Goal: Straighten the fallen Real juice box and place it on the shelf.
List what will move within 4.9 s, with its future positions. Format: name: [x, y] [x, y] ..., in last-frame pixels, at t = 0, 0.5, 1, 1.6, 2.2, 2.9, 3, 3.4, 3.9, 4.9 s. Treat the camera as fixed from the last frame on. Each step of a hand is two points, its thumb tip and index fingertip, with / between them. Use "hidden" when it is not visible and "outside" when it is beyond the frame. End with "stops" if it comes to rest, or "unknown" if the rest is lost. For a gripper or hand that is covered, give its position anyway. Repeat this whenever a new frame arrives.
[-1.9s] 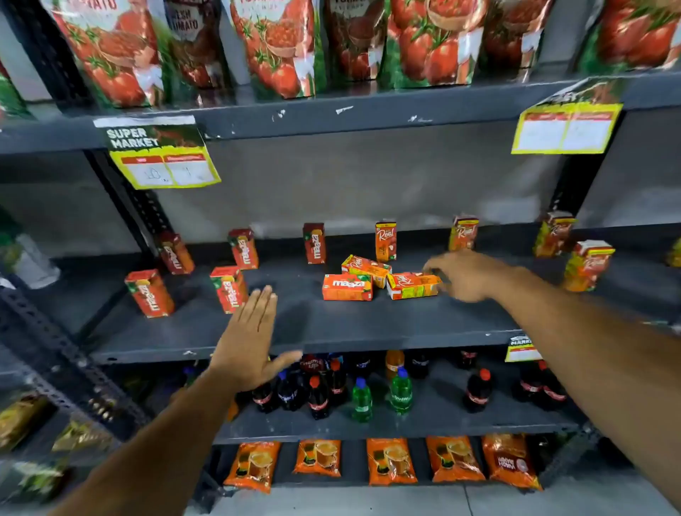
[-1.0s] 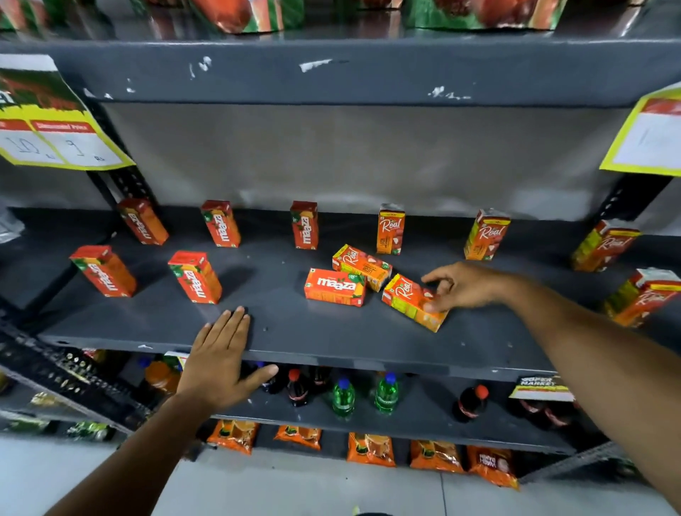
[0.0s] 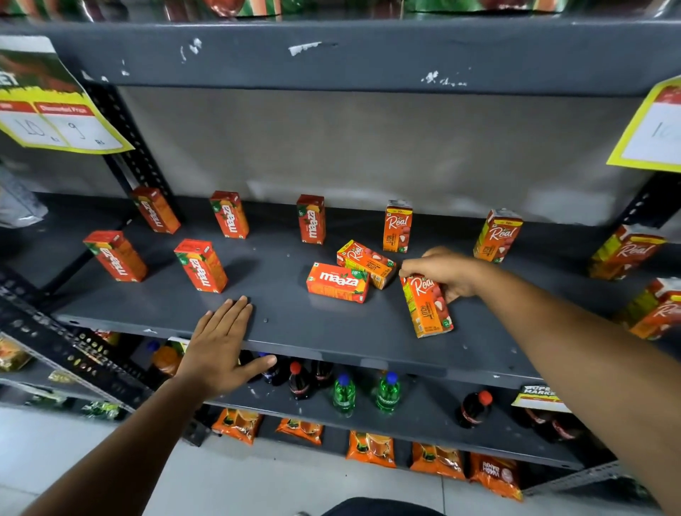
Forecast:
orange Real juice box: [427, 304] [430, 302] [443, 293] [527, 302] [528, 304] [524, 304] [525, 305] [511, 296] stops
orange Real juice box: [366, 263] [366, 263] [366, 263] [366, 263] [366, 263] [366, 263] [366, 263] [366, 263] [367, 265] [395, 272]
left hand: [273, 355]/[250, 302] [273, 357]/[249, 304] [272, 357]/[248, 303] [274, 359]/[248, 304] [274, 361]/[248, 303] [274, 361]/[247, 304] [274, 361]/[247, 304] [259, 361]/[232, 303] [247, 364]/[216, 302] [249, 361]/[215, 301]
right hand: [397, 275]/[410, 275] [434, 272]/[428, 271] [451, 264]/[443, 255] [536, 280]/[523, 263] [539, 284]/[533, 264] [537, 282]/[534, 264] [536, 284]/[533, 264] [516, 252]/[523, 229] [352, 253]/[364, 233] [394, 249]/[391, 237]

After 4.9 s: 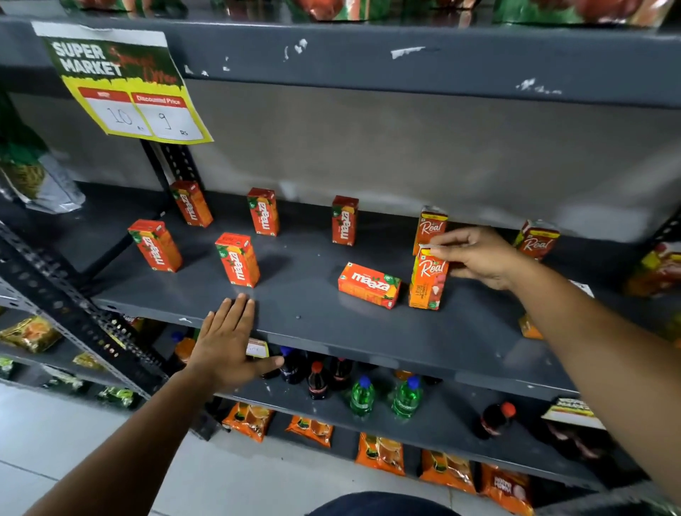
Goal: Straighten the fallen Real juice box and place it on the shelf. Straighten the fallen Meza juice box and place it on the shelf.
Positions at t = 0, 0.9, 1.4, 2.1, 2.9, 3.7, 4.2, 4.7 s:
orange Real juice box: [429, 278] [432, 288] [428, 300] [428, 300] [428, 300] [428, 300] [428, 300] [431, 287]
red-orange Maaza juice box: [369, 285] [369, 285] [369, 285] [349, 271] [328, 284] [327, 278] stops
left hand: [283, 356]/[250, 295] [282, 359]/[251, 297] [230, 350]/[185, 291] [221, 354]/[187, 291] stops
right hand: [431, 254]/[429, 243] [432, 278]/[436, 258] [354, 268]/[352, 240] [360, 280]/[347, 242] [343, 265]/[300, 257] [341, 261]/[303, 255] [355, 261]/[302, 234] [429, 304]/[418, 248]

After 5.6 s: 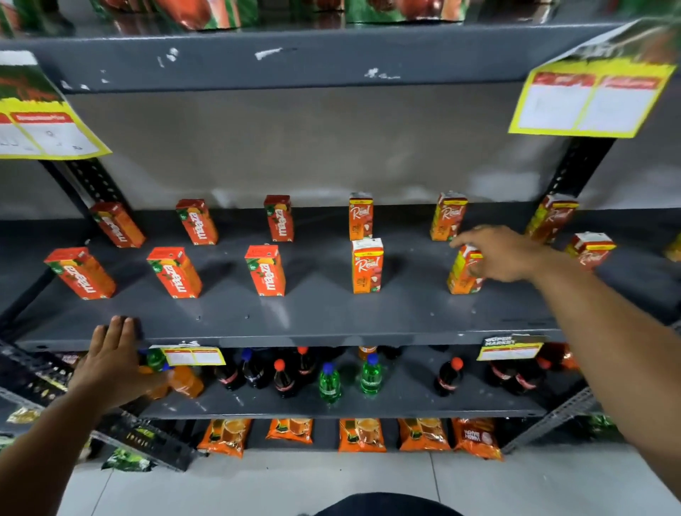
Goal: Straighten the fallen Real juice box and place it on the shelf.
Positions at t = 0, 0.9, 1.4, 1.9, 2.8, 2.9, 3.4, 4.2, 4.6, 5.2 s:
orange Real juice box: [367, 266] [367, 266] [367, 266] [367, 266] [367, 266] [367, 266] [375, 262] [338, 260] [363, 265] [364, 262]
left hand: [174, 377]/[130, 319] [263, 344]/[226, 279] [322, 336]/[290, 288] [315, 372]/[293, 319] [323, 368]/[295, 315] [315, 373]/[287, 320] [126, 368]/[88, 341] [112, 387]/[91, 322] [113, 385]/[92, 326] [119, 371]/[93, 328]
right hand: [468, 272]/[451, 242] [483, 291]/[488, 238] [479, 300]/[528, 269] [563, 277]/[626, 264] [450, 282]/[508, 251] [424, 288]/[467, 252] [347, 279]/[387, 262] [334, 249]/[355, 251] [350, 270]/[369, 252] [353, 280]/[370, 247]

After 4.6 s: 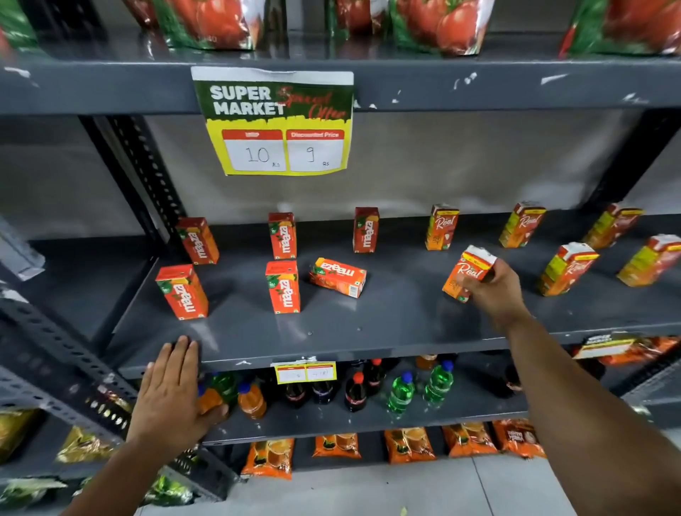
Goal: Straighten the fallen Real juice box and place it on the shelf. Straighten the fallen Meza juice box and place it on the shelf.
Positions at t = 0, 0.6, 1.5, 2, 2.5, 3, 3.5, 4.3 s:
red-orange Maaza juice box: [338, 277] [338, 277] [333, 275] [368, 263] [379, 270] stops
left hand: [228, 409]/[193, 348] [241, 393]/[193, 350] [237, 402]/[192, 342] [234, 402]/[190, 341] [234, 402]/[190, 340] [234, 400]/[191, 338] [231, 398]/[188, 336] [229, 400]/[192, 339]
right hand: [458, 278]/[470, 261] [466, 288]/[466, 256] [338, 288]/[351, 256] [353, 278]/[379, 268] [354, 284]/[394, 272] [332, 299]/[361, 276] [270, 305]/[302, 285] [259, 333]/[264, 325]

